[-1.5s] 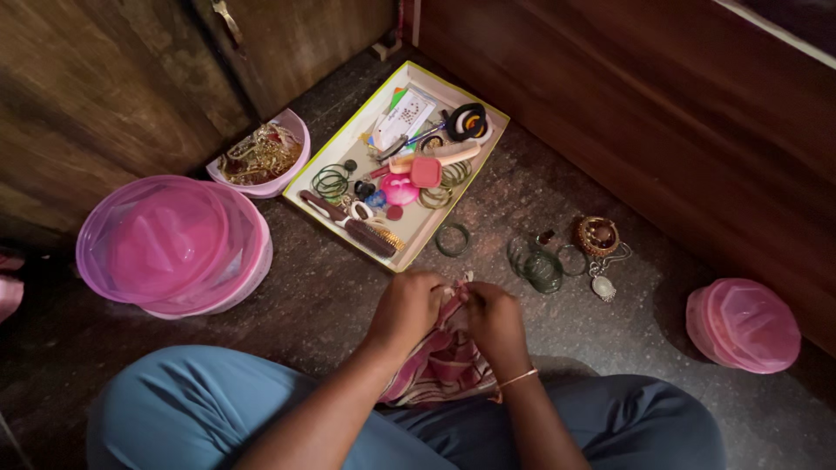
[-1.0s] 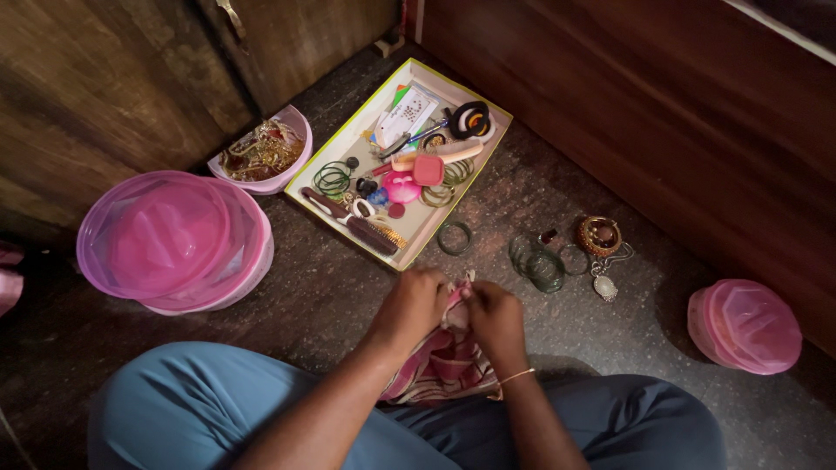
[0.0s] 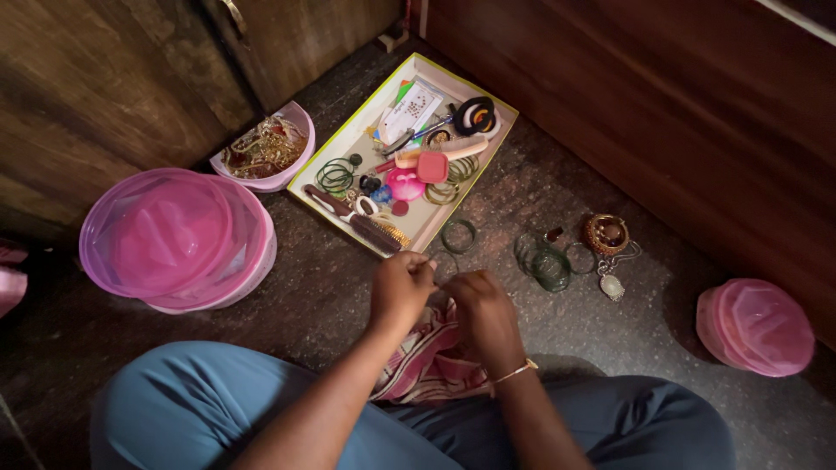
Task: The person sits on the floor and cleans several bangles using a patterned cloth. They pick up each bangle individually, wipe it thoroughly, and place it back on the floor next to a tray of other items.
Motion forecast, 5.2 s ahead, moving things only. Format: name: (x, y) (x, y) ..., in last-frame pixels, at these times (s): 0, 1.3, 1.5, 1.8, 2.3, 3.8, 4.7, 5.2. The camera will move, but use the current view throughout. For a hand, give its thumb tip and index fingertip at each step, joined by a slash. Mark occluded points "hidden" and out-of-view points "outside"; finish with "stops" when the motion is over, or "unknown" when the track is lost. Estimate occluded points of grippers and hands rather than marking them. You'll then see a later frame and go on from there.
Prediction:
thin green bangle: (441, 269) (451, 230) (451, 230) (452, 230) (454, 230) (478, 204) (482, 212) (482, 212)
thin green bangle: hidden hidden hidden hidden hidden hidden (538, 259) (465, 282)
left hand: (435, 263)/(432, 263) (437, 256)/(432, 247) (438, 258)/(432, 249) (439, 259)/(434, 250) (439, 260)/(435, 250) (441, 260)/(439, 253) (438, 268)/(439, 265) (449, 268)/(452, 265)
right hand: (457, 308)/(445, 287) (456, 261)/(453, 253) (453, 263)/(451, 255) (453, 260)/(454, 254) (452, 262)/(454, 256) (480, 231)/(486, 220) (541, 258)/(540, 257) (482, 305)/(478, 301)

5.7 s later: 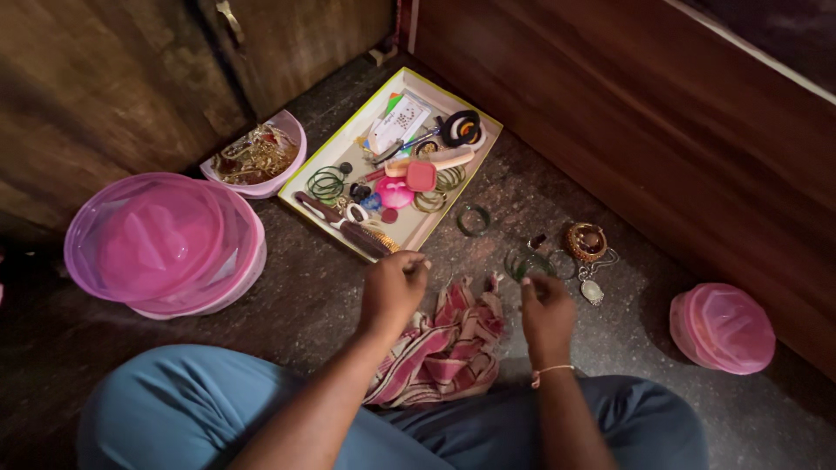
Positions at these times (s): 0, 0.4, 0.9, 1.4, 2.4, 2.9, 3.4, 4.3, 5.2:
thin green bangle: (432, 274) (437, 272) (449, 291) (453, 294) (458, 294) (464, 302) (466, 302) (445, 279) (452, 291)
left hand: (426, 263)/(422, 254) (426, 266)/(425, 259) (445, 283)/(443, 276) (445, 285)/(445, 279) (443, 286)/(447, 279) (463, 301)/(465, 296) (460, 304)/(464, 298) (432, 267)/(432, 260) (445, 283)/(443, 276)
right hand: (525, 282)/(529, 278) (488, 317)/(504, 322) (490, 278)/(477, 280) (471, 284)/(472, 270) (480, 287)/(482, 269) (480, 300)/(469, 287) (491, 303)/(474, 301) (482, 287)/(477, 280) (472, 288)/(466, 289)

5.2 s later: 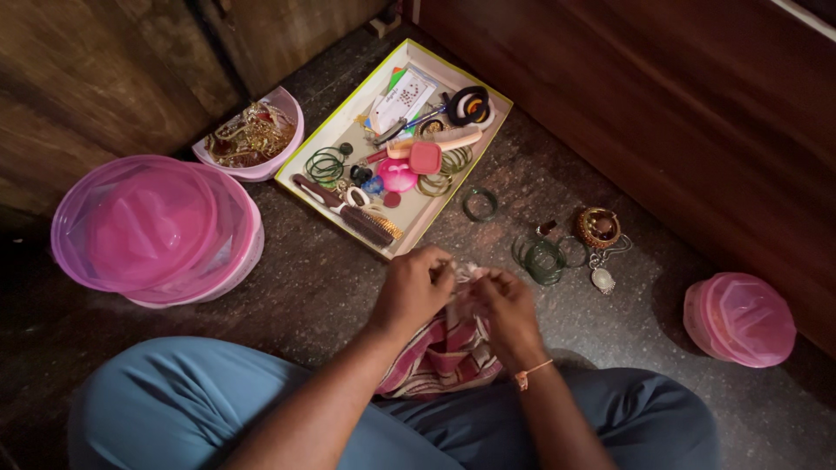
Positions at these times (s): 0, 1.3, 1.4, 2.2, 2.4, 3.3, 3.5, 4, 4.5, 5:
thin green bangle: (458, 277) (457, 284) (457, 282) (456, 277) (456, 280) (455, 284) (455, 278) (455, 285) (443, 269) (439, 254)
left hand: (450, 269)/(449, 261) (445, 275)/(454, 268) (442, 270)/(446, 269) (444, 268)/(444, 263) (447, 270)/(449, 259) (442, 270)/(445, 267) (442, 267)/(442, 262) (449, 276)/(444, 273) (436, 254)/(430, 257) (428, 247)/(420, 252)
right hand: (479, 274)/(472, 275) (472, 278)/(471, 271) (467, 277)/(471, 275) (464, 280)/(458, 282) (467, 282)/(467, 279) (467, 277)/(470, 269) (462, 278)/(458, 283) (469, 286)/(466, 279) (455, 303)/(456, 311) (449, 290)/(441, 273)

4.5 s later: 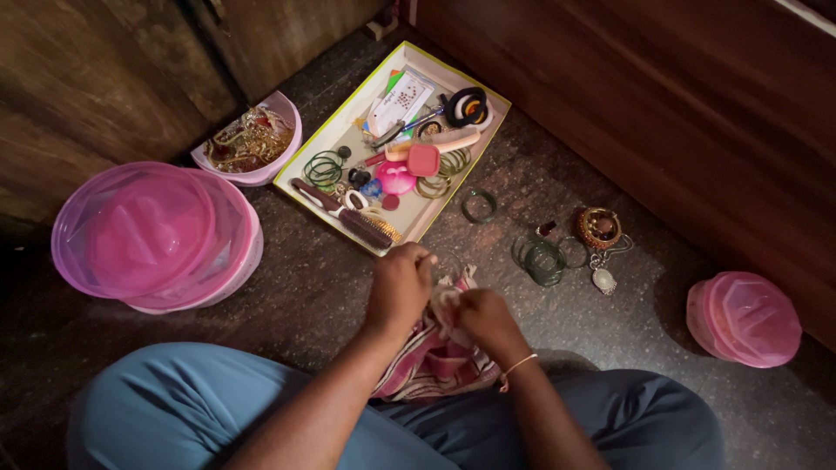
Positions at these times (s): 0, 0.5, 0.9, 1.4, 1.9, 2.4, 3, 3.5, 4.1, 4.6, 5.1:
pink and white striped cloth: (438, 349) (443, 342) (443, 342) (443, 342) (443, 342) (443, 342) (443, 342) (443, 342) (443, 342) (439, 344) (459, 341)
thin green bangle: (440, 270) (436, 255) (489, 240) (477, 209) stops
left hand: (433, 255)/(427, 258) (425, 248)/(418, 253) (434, 255)/(423, 246) (440, 260)/(433, 251) (440, 265)/(436, 253) (440, 267)/(439, 255) (443, 269)/(438, 257) (444, 270)/(439, 258) (437, 268)/(431, 259) (429, 293)/(429, 272) (482, 352)/(481, 350)
right hand: (454, 303)/(456, 311) (446, 291)/(438, 274) (487, 255)/(482, 241) (484, 229)/(480, 224) (482, 225)/(476, 223) (475, 226)/(473, 221) (475, 223)/(475, 220) (475, 221)/(474, 219) (474, 236)/(481, 226) (484, 296)/(490, 299) (507, 282)/(499, 291)

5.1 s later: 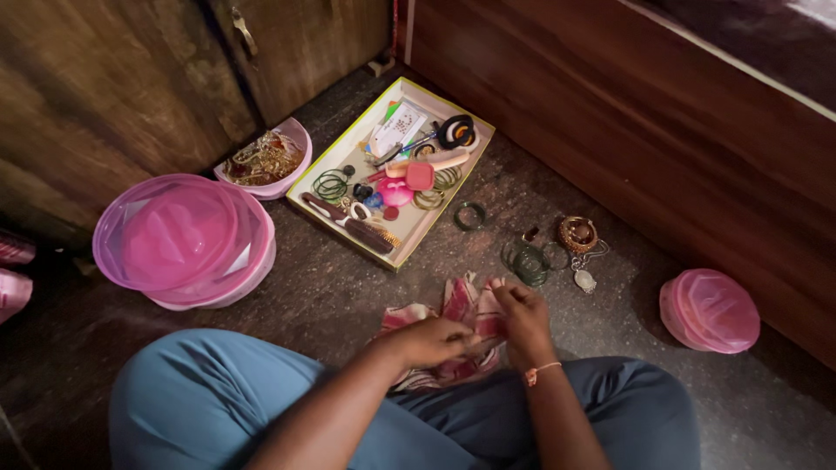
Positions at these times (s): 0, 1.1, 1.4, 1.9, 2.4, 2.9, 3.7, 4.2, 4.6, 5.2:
thin green bangle: hidden (525, 265) (529, 261) (462, 269) (457, 279) stops
left hand: (475, 345)/(474, 346) (466, 311)/(463, 302) (464, 312)/(464, 302) (443, 274)/(457, 263) (447, 277)/(453, 273) (449, 271)/(451, 264) (442, 267)/(447, 261) stops
right hand: (496, 282)/(489, 292) (509, 266)/(513, 266) (508, 265)/(524, 262) (471, 285)/(473, 283) (467, 282)/(467, 276) (467, 278)/(467, 263) (454, 280)/(462, 265) (458, 279)/(459, 266) (464, 271)/(464, 265) (463, 272)/(460, 269)

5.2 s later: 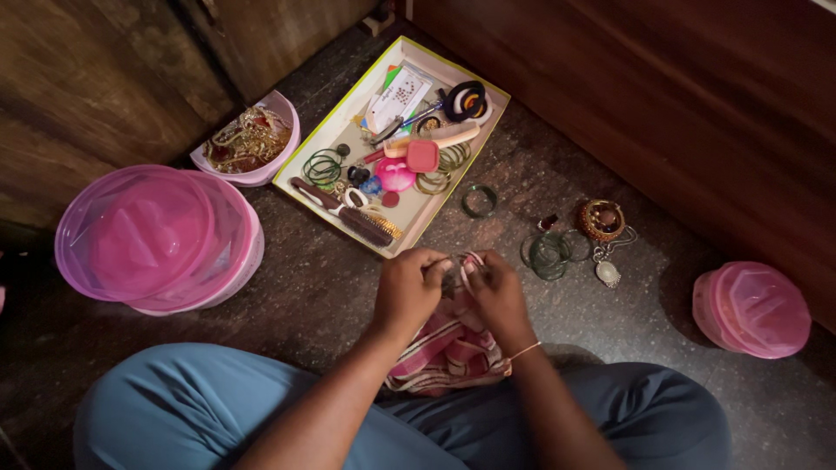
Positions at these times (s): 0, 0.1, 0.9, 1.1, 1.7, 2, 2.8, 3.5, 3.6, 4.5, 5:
thin green bangle: (455, 272) (453, 272) (451, 275) (450, 270) (442, 252) (439, 244) (480, 237) (474, 195) (474, 193) (477, 204) (477, 204)
left hand: (445, 263)/(445, 259) (445, 262)/(444, 257) (445, 267)/(447, 258) (436, 261)/(438, 256) (431, 251)/(427, 248) (433, 248)/(426, 245) (427, 242)/(427, 240) (440, 247)/(437, 240) (440, 248)/(437, 240) (435, 256)/(434, 249) (432, 264)/(433, 258)
right hand: (467, 268)/(463, 264) (467, 268)/(463, 265) (469, 274)/(462, 262) (465, 269)/(460, 266) (458, 276)/(455, 273) (461, 273)/(477, 255) (482, 244)/(479, 234) (484, 219)/(479, 216) (484, 217)/(478, 216) (533, 239)/(535, 228) (555, 251)/(564, 246)

